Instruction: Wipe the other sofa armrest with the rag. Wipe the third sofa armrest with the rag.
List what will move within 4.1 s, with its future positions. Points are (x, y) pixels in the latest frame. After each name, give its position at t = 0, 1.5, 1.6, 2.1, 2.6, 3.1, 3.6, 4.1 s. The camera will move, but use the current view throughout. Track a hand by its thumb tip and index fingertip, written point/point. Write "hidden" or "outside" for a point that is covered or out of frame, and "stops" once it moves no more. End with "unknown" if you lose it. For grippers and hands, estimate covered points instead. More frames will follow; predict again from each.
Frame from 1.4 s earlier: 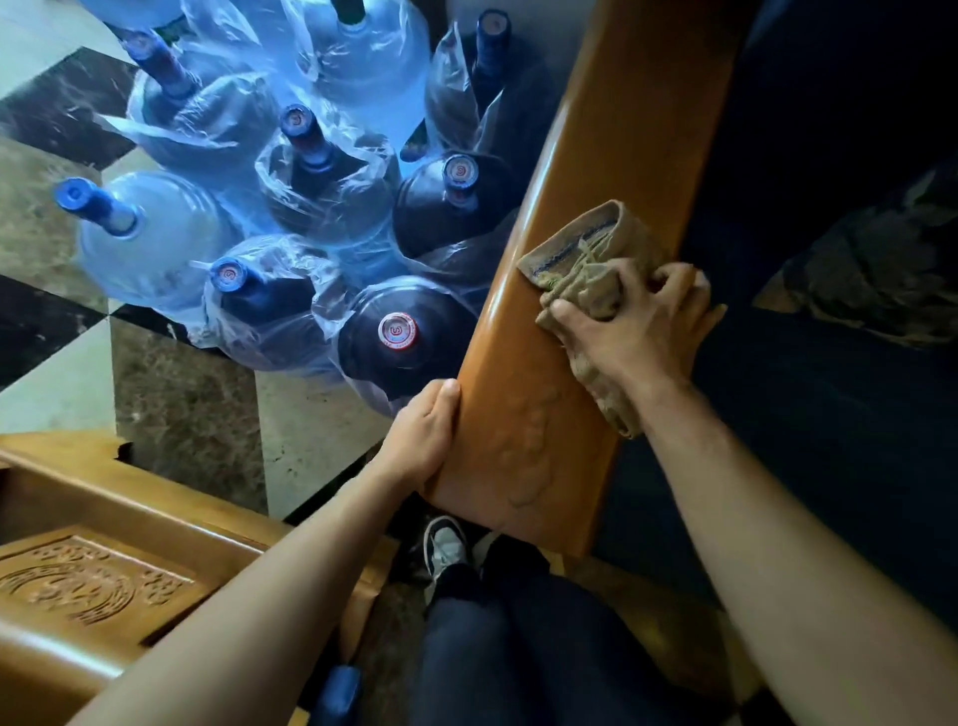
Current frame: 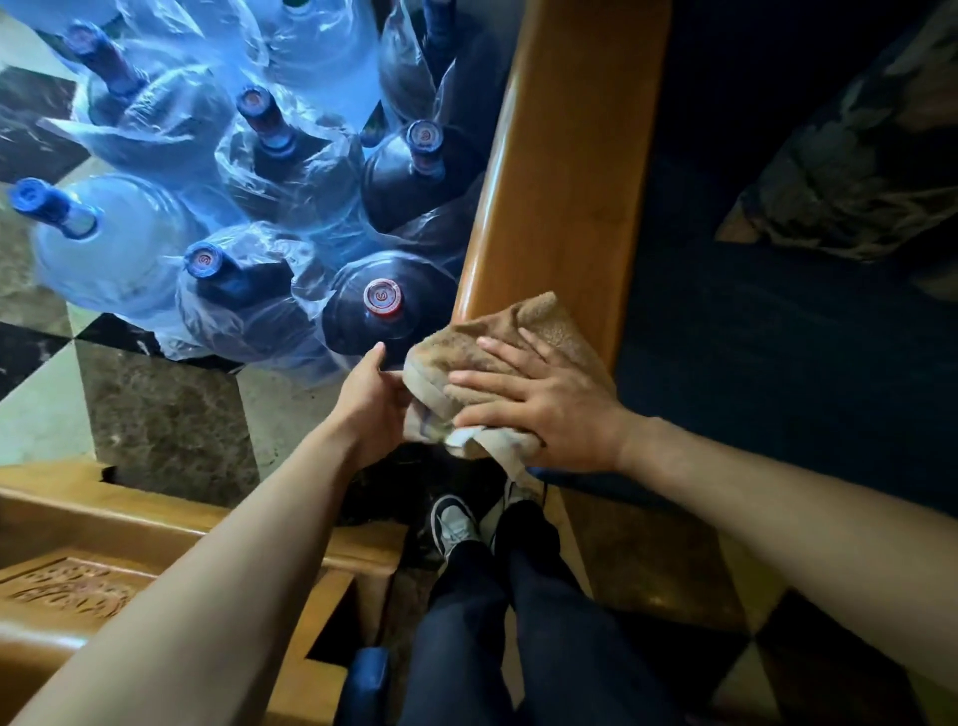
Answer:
beige rag: (494, 367) (492, 367) (476, 364) (584, 443) (809, 509) outside outside outside
left hand: (392, 345)/(442, 382) (378, 315)/(435, 370) (376, 330)/(416, 378) (461, 347)/(446, 367) (590, 396)/(551, 412) outside outside outside
right hand: (492, 439)/(458, 405) (414, 421)/(407, 376) (396, 427)/(397, 402) (582, 484)/(575, 482) (794, 530)/(822, 510) outside outside outside

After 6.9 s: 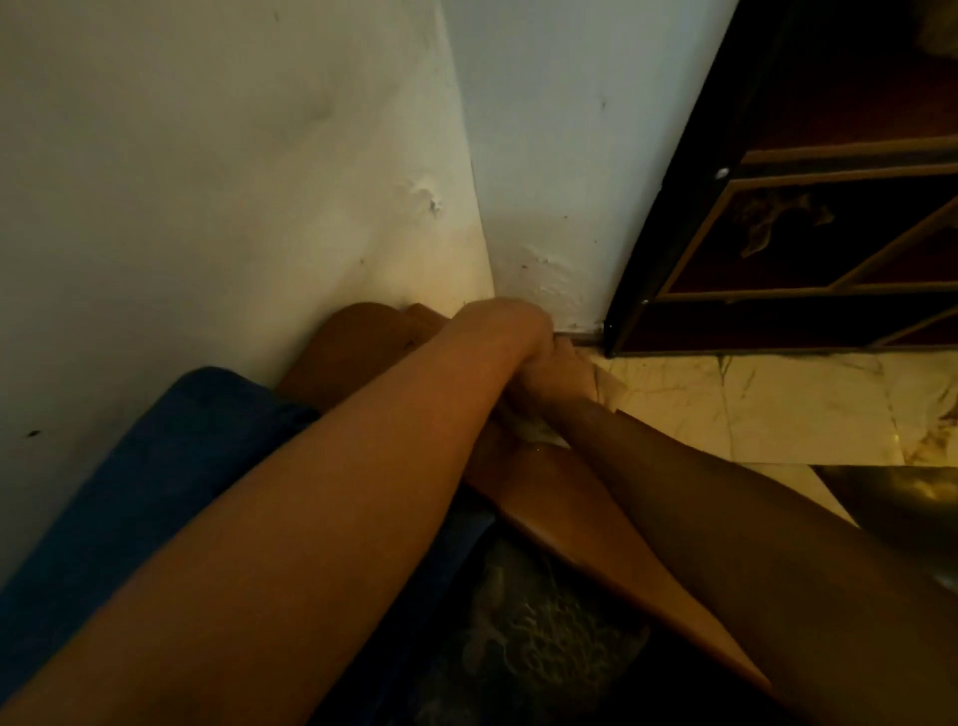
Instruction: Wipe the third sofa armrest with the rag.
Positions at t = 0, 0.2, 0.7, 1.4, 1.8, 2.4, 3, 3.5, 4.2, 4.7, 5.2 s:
beige rag: (546, 416) (574, 414) (559, 392) (549, 467) (572, 472) (592, 454) (627, 435) (666, 464) (701, 499) (701, 619) (701, 464)
left hand: (525, 380)/(522, 369) (500, 414)/(487, 403) (503, 388)/(471, 388) (509, 386)/(506, 380) (507, 387)/(499, 380) (502, 381)/(494, 377) (583, 387)/(560, 377) (595, 386)/(572, 390) (605, 424)/(579, 389) (604, 471)/(582, 416) (622, 466)/(583, 413)
right hand: (500, 382)/(518, 356) (533, 391)/(550, 361) (517, 346)/(539, 354) (505, 519)/(477, 448) (530, 509)/(514, 433) (515, 506)/(524, 432) (604, 395)/(627, 395) (641, 433)/(662, 416) (665, 493)/(689, 440) (666, 661)/(653, 588) (717, 432)/(727, 428)

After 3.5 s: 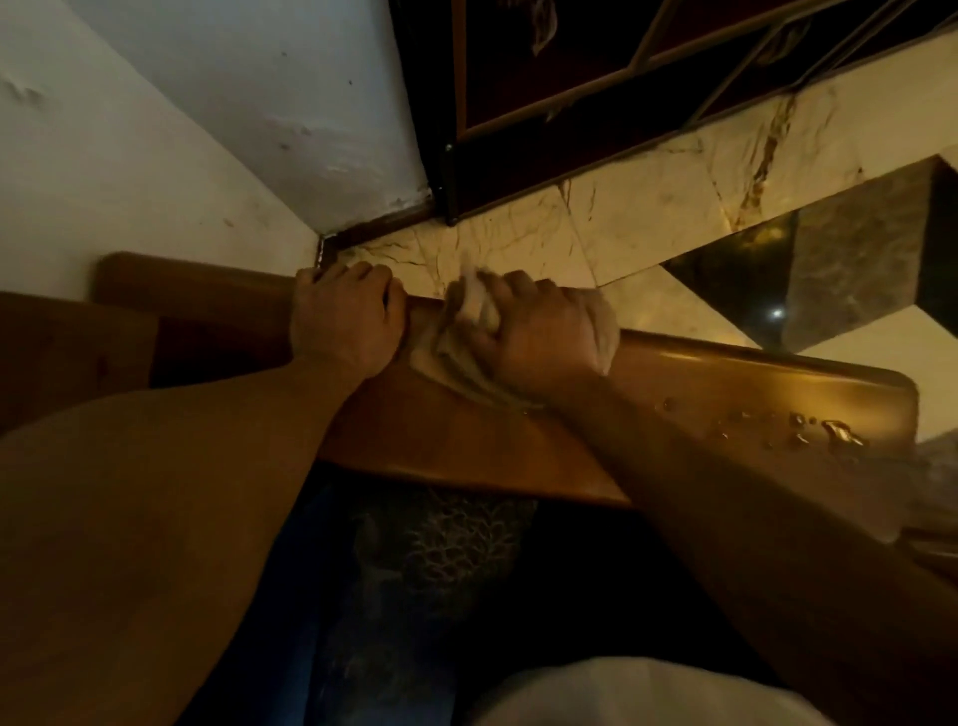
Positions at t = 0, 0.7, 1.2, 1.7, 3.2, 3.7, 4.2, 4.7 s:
beige rag: (501, 341) (542, 365) (573, 478) (540, 324) (760, 379) (778, 486) (830, 349) (798, 498)
left hand: (396, 283)/(378, 295) (421, 324)/(384, 291) (437, 377)/(393, 324) (451, 366)/(394, 320) (655, 369)/(631, 354) (681, 376)/(665, 369) (707, 407)/(679, 380) (774, 486)/(721, 439)
right hand: (460, 320)/(486, 287) (502, 377)/(516, 305) (554, 526)/(520, 473) (540, 286)/(556, 273) (767, 389)/(780, 343) (782, 535)/(780, 449) (863, 323)/(831, 334) (788, 572)/(789, 503)

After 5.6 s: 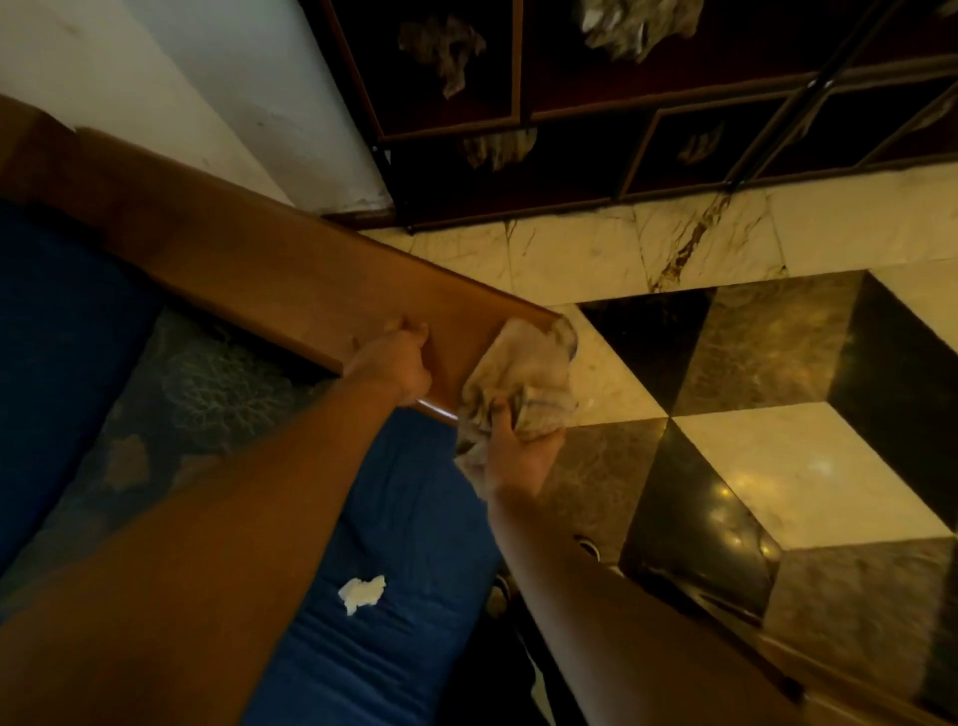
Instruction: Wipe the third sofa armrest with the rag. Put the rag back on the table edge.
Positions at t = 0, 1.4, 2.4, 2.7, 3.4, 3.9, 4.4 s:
beige rag: (516, 392) outside hidden hidden hidden hidden outside
left hand: (426, 374)/(422, 335) outside unknown
right hand: (493, 399)/(547, 409) outside unknown

